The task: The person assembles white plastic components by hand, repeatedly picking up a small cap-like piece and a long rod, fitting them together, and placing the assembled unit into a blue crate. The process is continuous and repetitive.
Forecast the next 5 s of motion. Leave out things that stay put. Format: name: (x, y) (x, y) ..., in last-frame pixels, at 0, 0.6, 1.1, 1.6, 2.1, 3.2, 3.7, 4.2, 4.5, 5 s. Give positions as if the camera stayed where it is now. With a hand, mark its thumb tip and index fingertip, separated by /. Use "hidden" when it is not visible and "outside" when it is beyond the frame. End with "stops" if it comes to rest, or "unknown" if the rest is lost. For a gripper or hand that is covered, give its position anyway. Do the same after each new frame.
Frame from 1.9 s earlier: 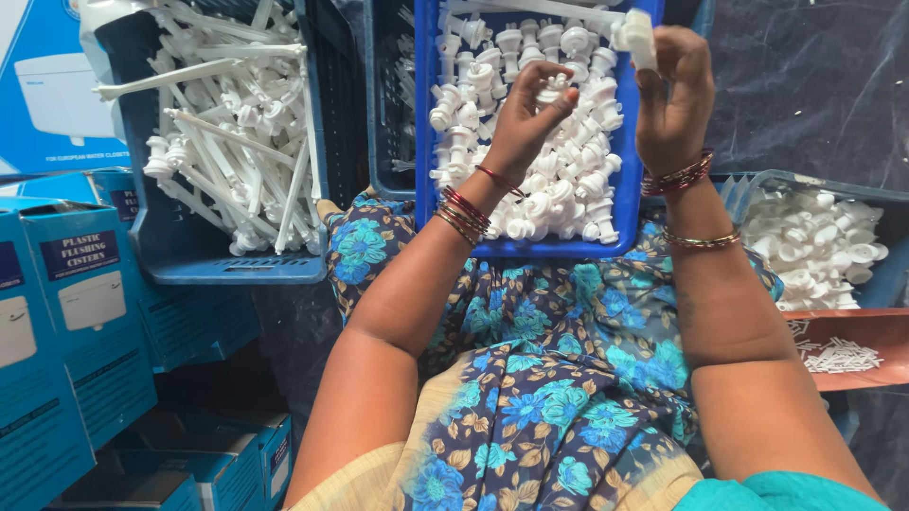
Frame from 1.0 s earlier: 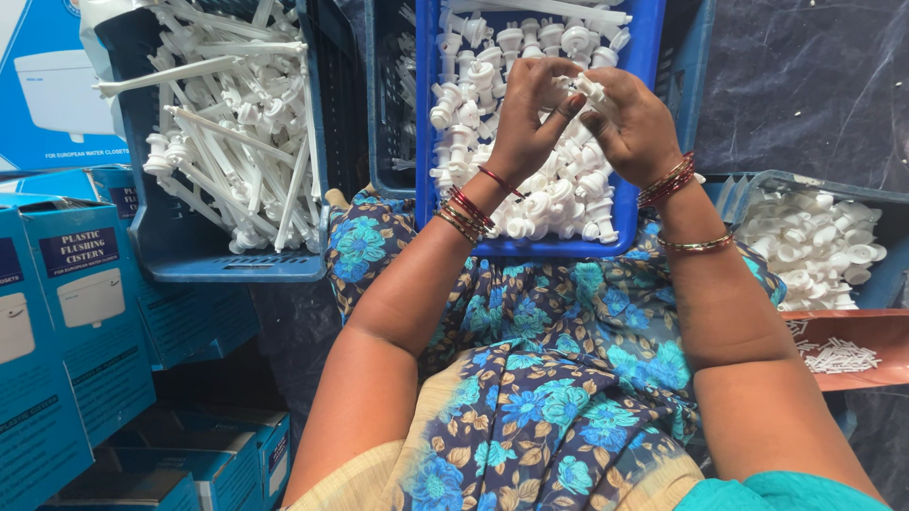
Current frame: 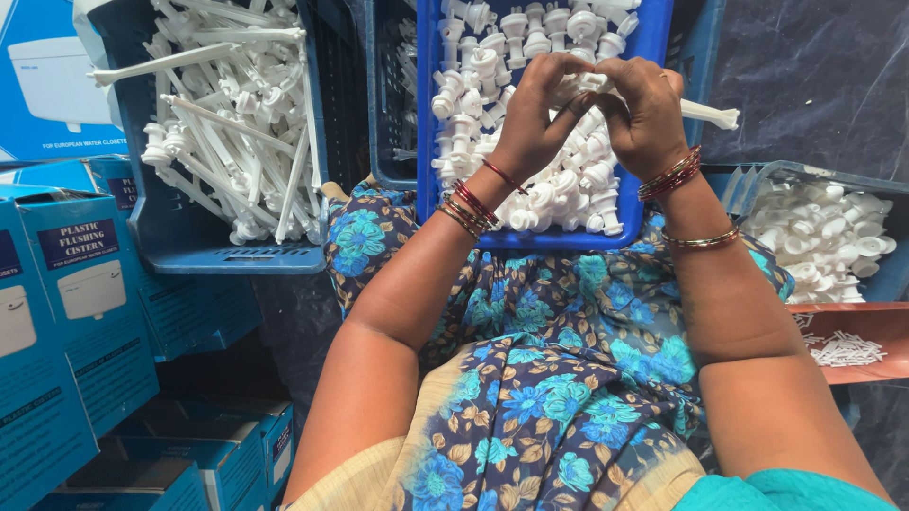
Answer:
long white plastic rod: (659, 104) (668, 99) (684, 95) (672, 34) hidden (648, 18) outside (654, 19) (658, 24) (677, 113)
white plastic valve cap: (571, 88) (575, 92) (572, 95) (548, 75) (508, 94) (545, 67) (554, 60) (551, 80) (559, 82) (576, 97)
small white plastic pin: hidden hidden hidden hidden hidden (642, 78) (556, 73) hidden hidden hidden
left hand: (594, 97)/(585, 68) (589, 104)/(581, 76) (587, 104)/(579, 83) (542, 64)/(560, 58) (492, 58)/(507, 44) (536, 53)/(549, 61) (541, 52)/(555, 61) (548, 73)/(551, 75) (559, 79)/(562, 73) (569, 82)/(565, 82)
right hand: (598, 99)/(595, 72) (597, 103)/(593, 80) (601, 104)/(596, 90) (768, 86)/(830, 43) (708, 330)/(729, 314) (654, 94)/(669, 88) (559, 82)/(569, 77) (564, 89)/(565, 94) (566, 92)/(572, 99) (551, 123)/(584, 77)

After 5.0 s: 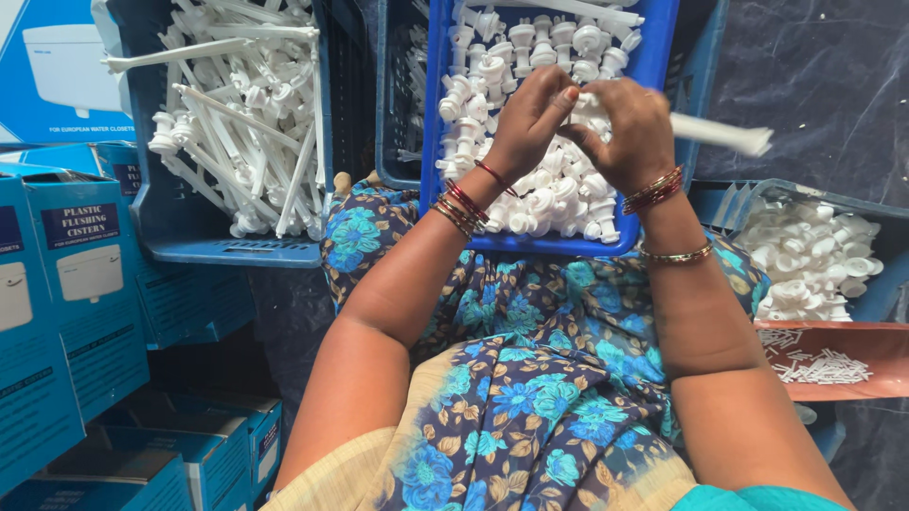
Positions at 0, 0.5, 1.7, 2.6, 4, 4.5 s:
long white plastic rod: (676, 125) (659, 162) hidden hidden (204, 53) (204, 53)
long white plastic rod: hidden hidden hidden outside (677, 81) (616, 80)
white plastic valve cap: hidden hidden hidden (474, 36) (553, 95) (566, 79)
left hand: (574, 90)/(569, 91) (569, 95)/(569, 98) (435, 23)/(386, 24) (488, 20)/(459, 20) (570, 97)/(570, 83) (592, 94)/(581, 66)
right hand: (554, 129)/(588, 86) (557, 128)/(584, 109) (578, 35)/outside (536, 42)/(538, 21) (690, 64)/(667, 52) (622, 92)/(618, 75)

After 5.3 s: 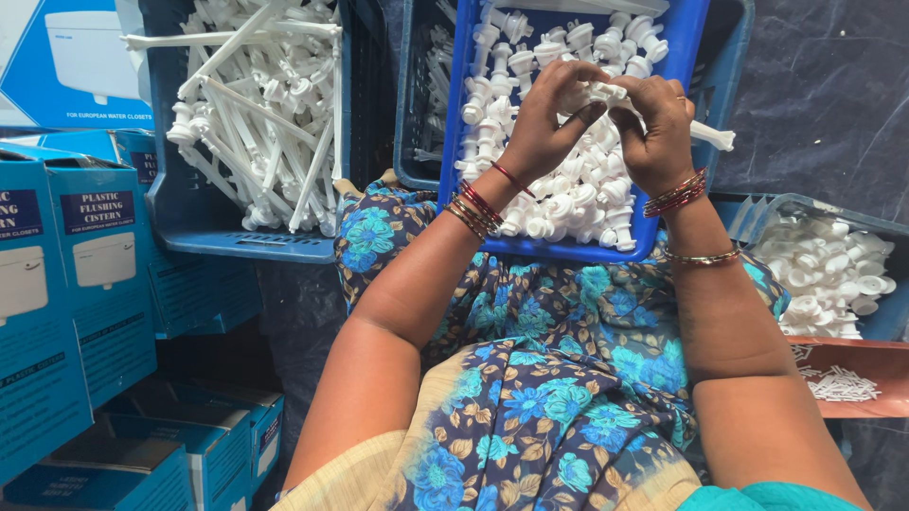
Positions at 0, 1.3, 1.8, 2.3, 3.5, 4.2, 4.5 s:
long white plastic rod: (660, 118) (666, 118) (678, 117) (699, 112) outside (604, 4) (594, 16)
white plastic valve cap: (577, 97) (586, 96) (585, 100) (589, 105) (567, 60) (564, 35) (560, 37)
left hand: (605, 108)/(601, 78) (612, 107)/(608, 76) (611, 109)/(601, 83) (611, 114)/(605, 87) (561, 29)/(577, 24) outside outside
right hand: (610, 111)/(607, 87) (614, 106)/(611, 87) (619, 112)/(614, 93) (626, 118)/(620, 100) (712, 317)/(709, 322) (781, 193)/(779, 190) (779, 162)/(779, 156)

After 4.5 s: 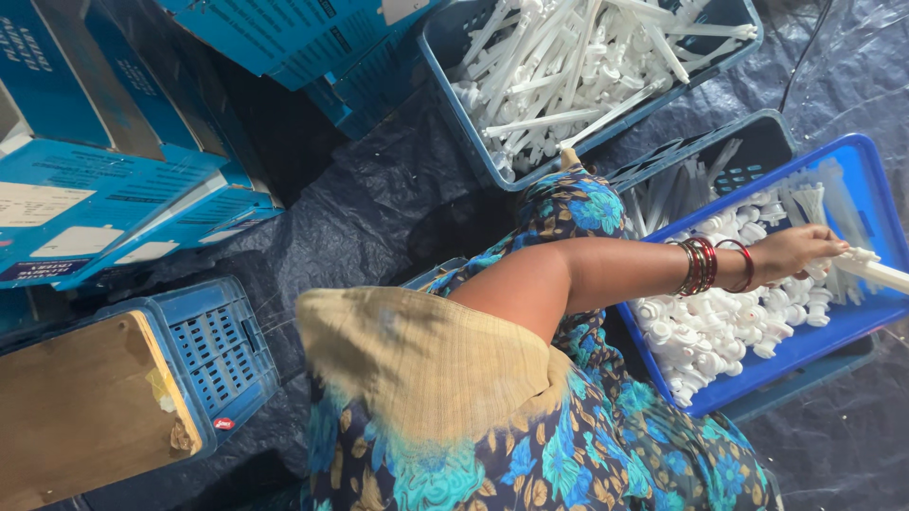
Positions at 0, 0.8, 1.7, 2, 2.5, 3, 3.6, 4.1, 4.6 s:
long white plastic rod: (883, 275) (907, 334) (870, 358) (844, 331) (831, 332) (826, 334) (778, 384) (770, 393) (770, 160)
white plastic valve cap: (844, 260) (815, 284) (780, 288) (774, 283) (783, 289) (790, 301) (796, 320) (801, 320) (776, 165)
left hand: (888, 235)/(883, 252) (840, 266)/(844, 274) (781, 281)/(781, 287) (777, 276)/(776, 282) (785, 286)/(782, 288) (793, 298)/(786, 298) (801, 309)/(794, 304) (822, 314)/(800, 307) (797, 176)/(774, 152)
right hand: (802, 454)/(802, 450) (787, 311)/(797, 311) (791, 304)/(796, 309) (791, 300)/(792, 306) (793, 306)/(787, 305) (792, 311)/(785, 312) (772, 313)/(811, 315) (788, 311)/(798, 325) (823, 328)/(861, 329)

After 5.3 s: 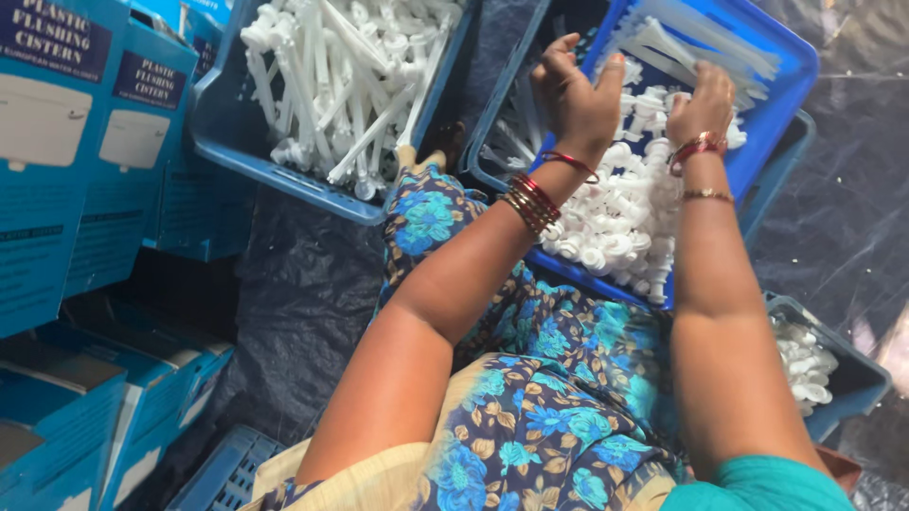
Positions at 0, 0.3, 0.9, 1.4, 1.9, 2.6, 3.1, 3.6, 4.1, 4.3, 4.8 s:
long white plastic rod: hidden hidden (694, 102) (801, 196) (752, 189) (771, 162) (740, 180) (758, 214) (772, 218) (779, 220) (786, 217)
white plastic valve cap: hidden hidden (626, 76) (660, 159) (673, 149) (684, 144) (702, 157) (700, 160) (705, 165) (705, 168) (711, 171)
left hand: (619, 56)/(571, 37) (627, 57)/(580, 39) (657, 73)/(625, 58) (675, 128)/(687, 142) (687, 118)/(691, 121) (716, 172)/(700, 135) (719, 176)/(725, 150) (716, 183)/(727, 152) (718, 186)/(726, 156) (717, 188)/(723, 158) (725, 189)/(730, 159)
right hand: (676, 83)/(695, 43) (675, 68)/(678, 38) (669, 125)/(685, 100) (868, 186)/(829, 170) (811, 219)/(771, 173) (776, 181)/(766, 158) (725, 188)/(745, 168) stops

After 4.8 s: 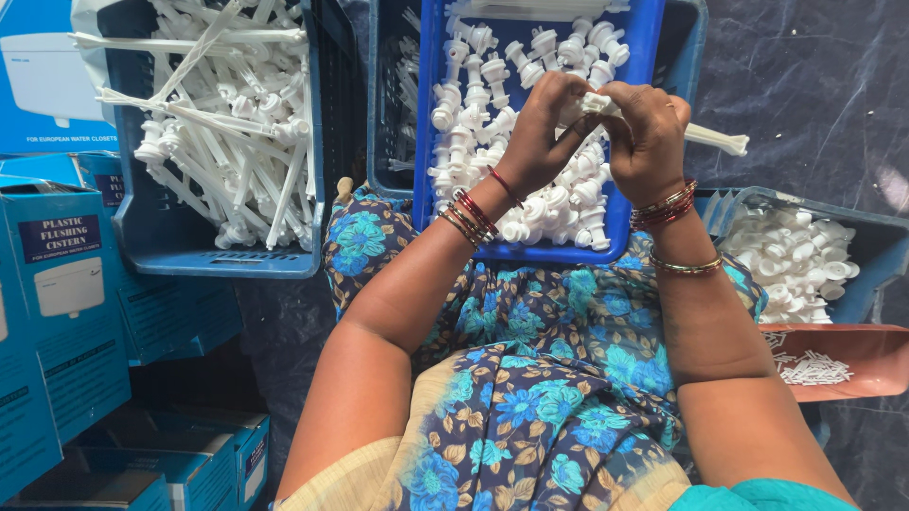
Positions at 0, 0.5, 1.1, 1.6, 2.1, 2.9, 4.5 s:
long white plastic rod: (665, 125) (661, 121) (651, 125) (650, 130) (660, 126) (675, 122) (605, 28)
white plastic valve cap: (575, 108) (572, 108) (569, 105) (570, 104) (569, 106) (570, 112) (527, 63)
left hand: (597, 119)/(586, 89) (589, 119)/(576, 90) (589, 117)/(576, 84) (589, 118)/(581, 84) (589, 118)/(585, 87) (585, 122)/(578, 98) (537, 31)/outside
right hand: (602, 116)/(602, 91) (596, 118)/(590, 96) (595, 118)/(592, 93) (586, 112)/(595, 93) (586, 114)/(594, 93) (596, 124)/(591, 107) (696, 308)/(698, 312)

